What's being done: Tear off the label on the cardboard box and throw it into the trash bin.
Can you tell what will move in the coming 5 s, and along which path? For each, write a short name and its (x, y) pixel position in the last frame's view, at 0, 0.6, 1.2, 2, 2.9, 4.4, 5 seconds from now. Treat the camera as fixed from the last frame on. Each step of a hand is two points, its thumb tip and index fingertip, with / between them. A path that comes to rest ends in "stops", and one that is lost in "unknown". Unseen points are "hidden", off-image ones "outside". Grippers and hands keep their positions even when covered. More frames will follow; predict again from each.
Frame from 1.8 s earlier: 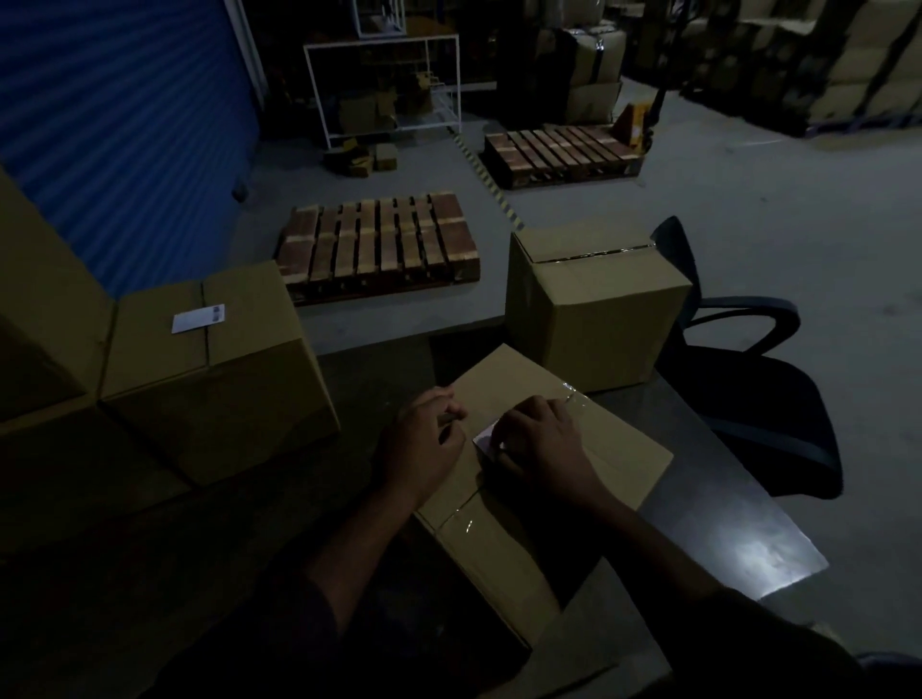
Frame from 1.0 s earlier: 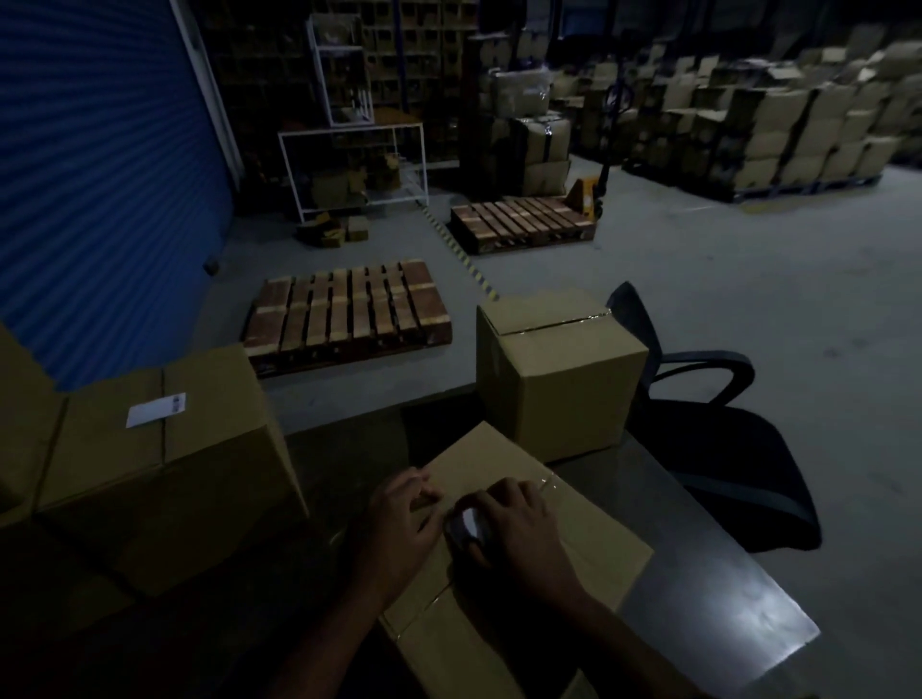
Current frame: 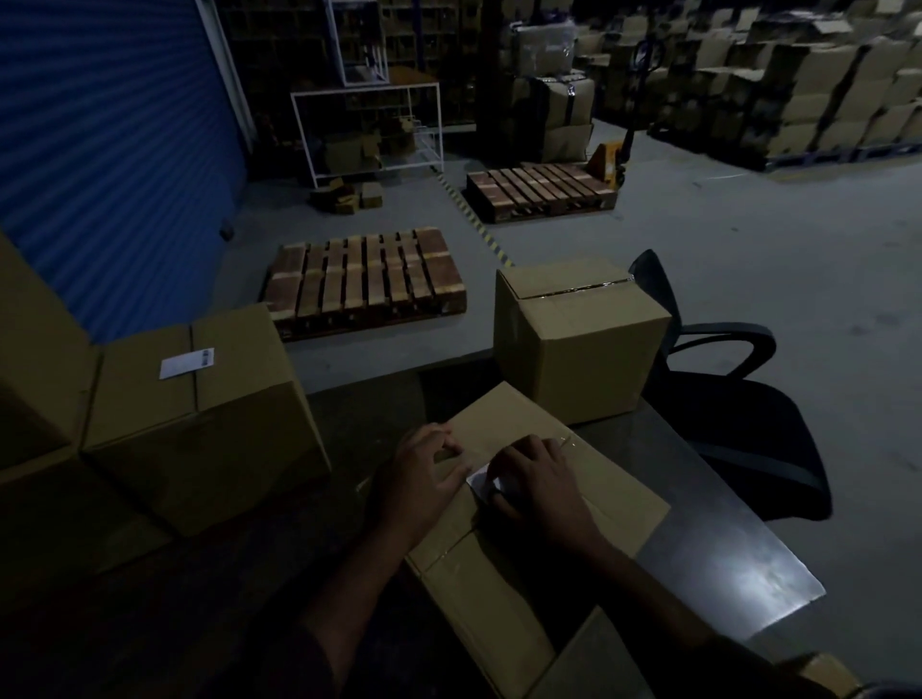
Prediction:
brown cardboard box: (516, 533) (518, 535) (473, 516) (506, 522) (506, 524) (507, 523) (497, 517)
white barcode label: (487, 484) (478, 491) (478, 491) (494, 491) (497, 494) (506, 490) (637, 475)
left hand: (469, 453)/(462, 449) (447, 450)/(456, 446) (414, 508)/(399, 471) (490, 491)/(472, 456) (494, 492)/(477, 462) (495, 495)/(470, 453) (499, 497)/(484, 445)
right hand: (487, 481)/(490, 469) (497, 512)/(524, 475) (498, 461)/(498, 422) (524, 490)/(535, 472) (516, 458)/(520, 448) (528, 467)/(527, 457) (613, 454)/(598, 464)

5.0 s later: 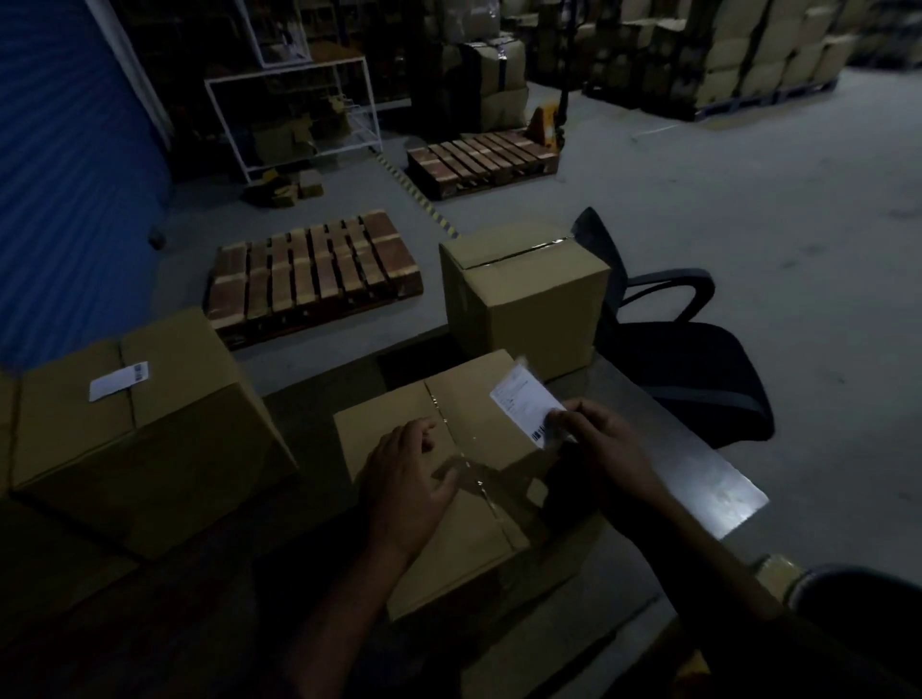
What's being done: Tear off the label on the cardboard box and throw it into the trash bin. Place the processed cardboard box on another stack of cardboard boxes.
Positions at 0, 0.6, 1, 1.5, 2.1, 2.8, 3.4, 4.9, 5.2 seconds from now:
brown cardboard box: (461, 483) (458, 478) (458, 478) (458, 478) (458, 478) (416, 463) (383, 404) (407, 333) (407, 333)
white barcode label: (527, 404) (842, 596) (898, 690) hidden hidden hidden hidden hidden hidden
brown cardboard box: (147, 429) (147, 429) (147, 429) (147, 429) (147, 429) (147, 429) (147, 429) (147, 429) (179, 424)
left hand: (458, 463)/(437, 416) (799, 574)/(790, 488) (858, 680)/(873, 618) (823, 615)/(821, 569) (601, 453)/(607, 414) (396, 457)/(370, 440) (346, 410)/(293, 395) (226, 369)/(188, 362) (89, 437)/(30, 440)
right hand: (557, 403)/(545, 415) (868, 625)/(862, 626) outside (842, 608)/(829, 610) (618, 435)/(609, 438) (472, 421)/(471, 398) (458, 382)/(479, 352) (260, 372)/(258, 346) (161, 388)/(171, 363)

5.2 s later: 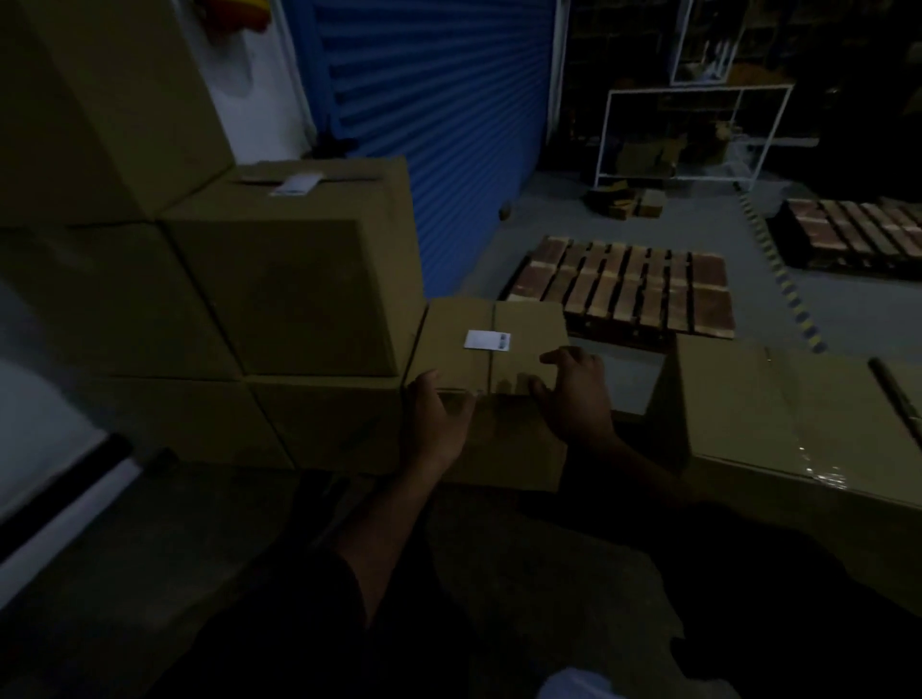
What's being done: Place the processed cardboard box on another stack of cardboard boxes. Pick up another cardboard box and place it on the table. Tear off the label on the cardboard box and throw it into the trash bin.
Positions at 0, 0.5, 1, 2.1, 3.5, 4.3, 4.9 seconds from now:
brown cardboard box: (487, 386) (521, 394) (538, 493) outside outside (731, 682) outside
white barcode label: (487, 340) (487, 340) (487, 340) (487, 340) outside outside outside
left hand: (470, 386)/(437, 365) (454, 391)/(418, 364) (444, 446)/(419, 449) outside/(688, 646) outside (791, 609)/(740, 547) outside/(878, 665)
right hand: (531, 376)/(545, 357) (528, 394)/(556, 385) (558, 502)/(623, 495) outside outside outside outside

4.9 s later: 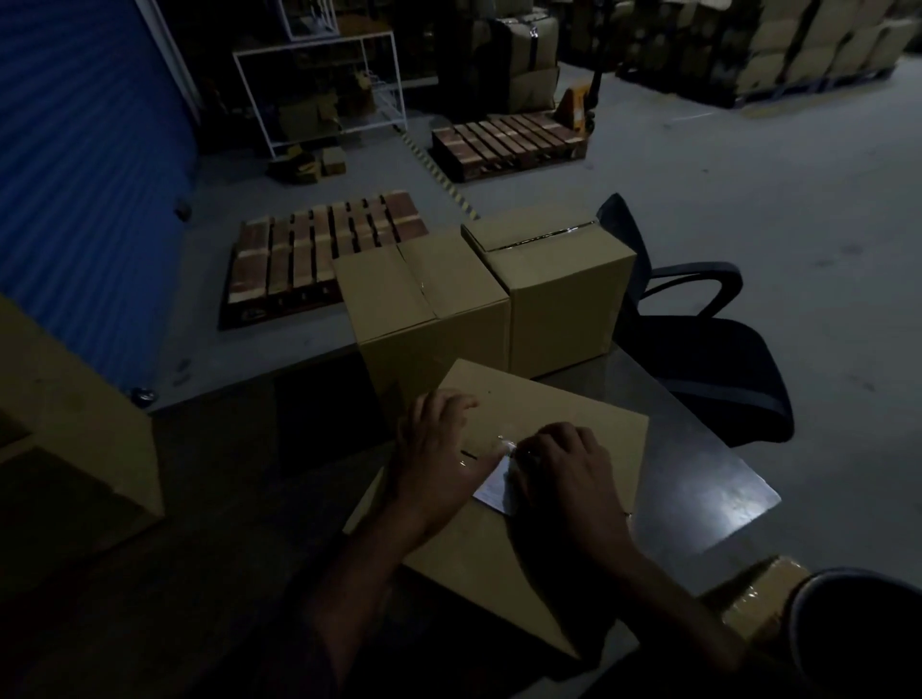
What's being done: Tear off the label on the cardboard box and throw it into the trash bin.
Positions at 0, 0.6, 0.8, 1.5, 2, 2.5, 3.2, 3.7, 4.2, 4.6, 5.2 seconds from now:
brown cardboard box: (504, 504) (497, 503) (496, 502) (501, 501) (484, 513) (484, 495) (488, 495) (488, 495) (489, 495) (473, 492) (483, 500)
white barcode label: (498, 483) (501, 477) (501, 476) (490, 486) (490, 486) (490, 486) (477, 462) stops
left hand: (500, 436)/(475, 407) (508, 448)/(482, 418) (508, 448)/(481, 419) (461, 417)/(438, 399) (414, 440)/(398, 428) (444, 494)/(388, 485) (472, 442)/(456, 434) (471, 443)/(454, 435) (439, 424)/(394, 396) (426, 470)/(360, 454) (474, 445)/(440, 427)
right hand: (515, 467)/(520, 455) (513, 459)/(525, 448) (512, 460)/(525, 449) (560, 488)/(563, 469) (568, 479)/(574, 450) (504, 417)/(501, 386) (490, 461)/(508, 442) (497, 459)/(509, 453) (542, 487)/(549, 472) (522, 426)/(517, 407) (501, 440)/(510, 433)

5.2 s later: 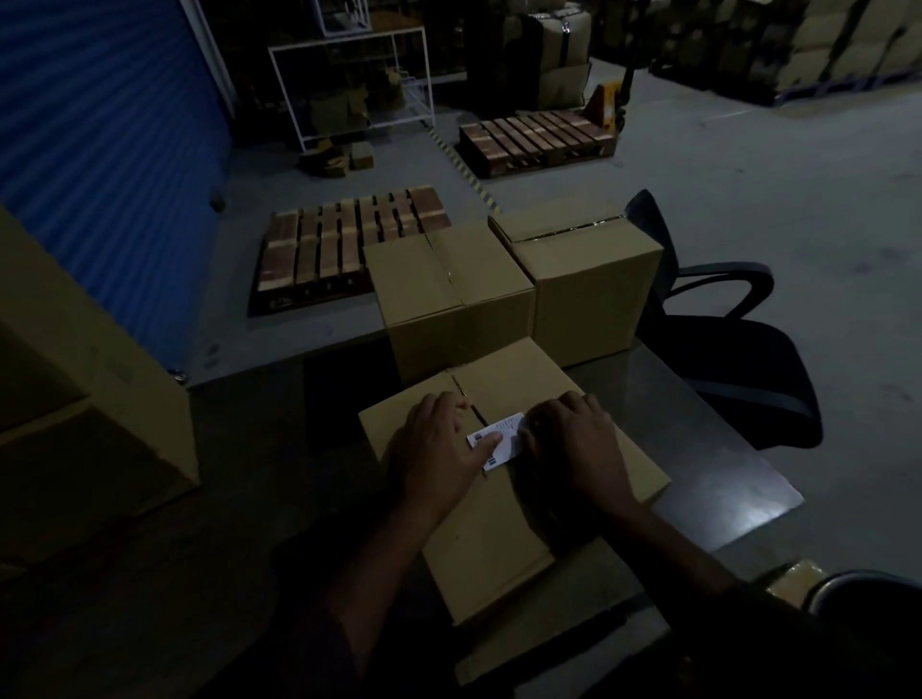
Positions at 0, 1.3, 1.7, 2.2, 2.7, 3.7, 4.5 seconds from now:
left hand: (497, 426)/(465, 407) (517, 452)/(481, 413) (517, 450)/(480, 414) (516, 449)/(480, 414) (517, 451)/(485, 416) (512, 437)/(487, 418) (499, 433)/(483, 421)
right hand: (524, 422)/(532, 416) (523, 429)/(530, 416) (523, 425)/(533, 428) (524, 433)/(538, 435) (516, 426)/(523, 409) (511, 419)/(521, 402) (514, 416)/(510, 400)

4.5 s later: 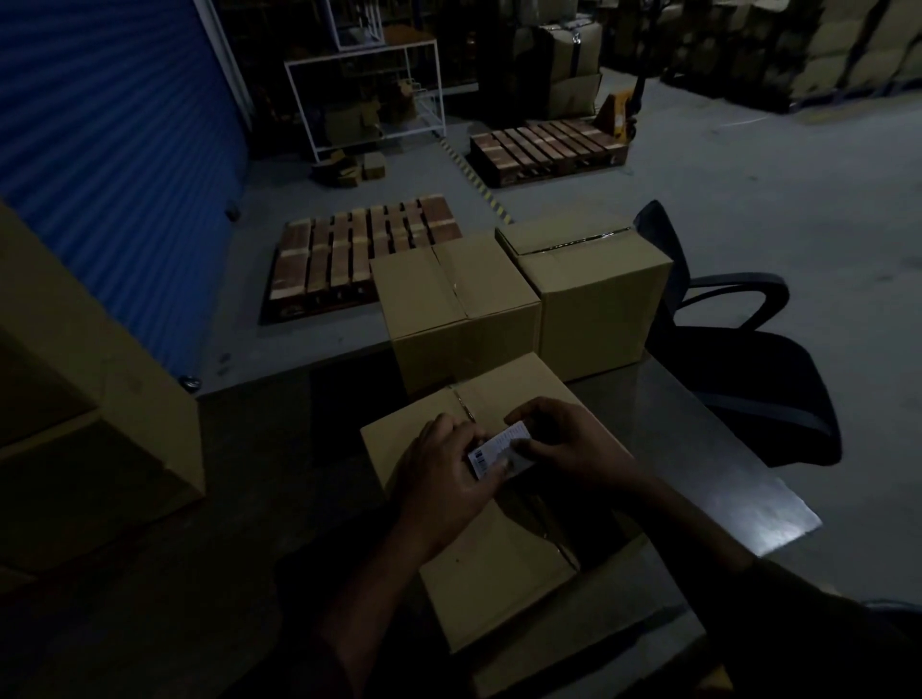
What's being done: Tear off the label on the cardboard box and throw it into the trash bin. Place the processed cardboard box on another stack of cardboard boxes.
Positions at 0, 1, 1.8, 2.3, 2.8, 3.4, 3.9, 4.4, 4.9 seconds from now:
brown cardboard box: (506, 497) (504, 500) (486, 472) (486, 472) (486, 472) (486, 472) (485, 499) (450, 348) (566, 195)
white barcode label: (500, 451) (540, 433) outside outside hidden hidden hidden hidden hidden
left hand: (501, 450)/(485, 438) (457, 431)/(476, 429) outside/(915, 626) outside (919, 606)/(902, 578) (595, 428)/(589, 418) (434, 481)/(372, 455) (284, 260)/(246, 235) (467, 85)/(435, 55)
right hand: (517, 434)/(513, 417) (564, 425)/(570, 412) outside outside (911, 623)/(903, 624) (601, 437)/(602, 430) (594, 444)/(598, 442) (606, 333)/(625, 280) (762, 79)/(757, 78)

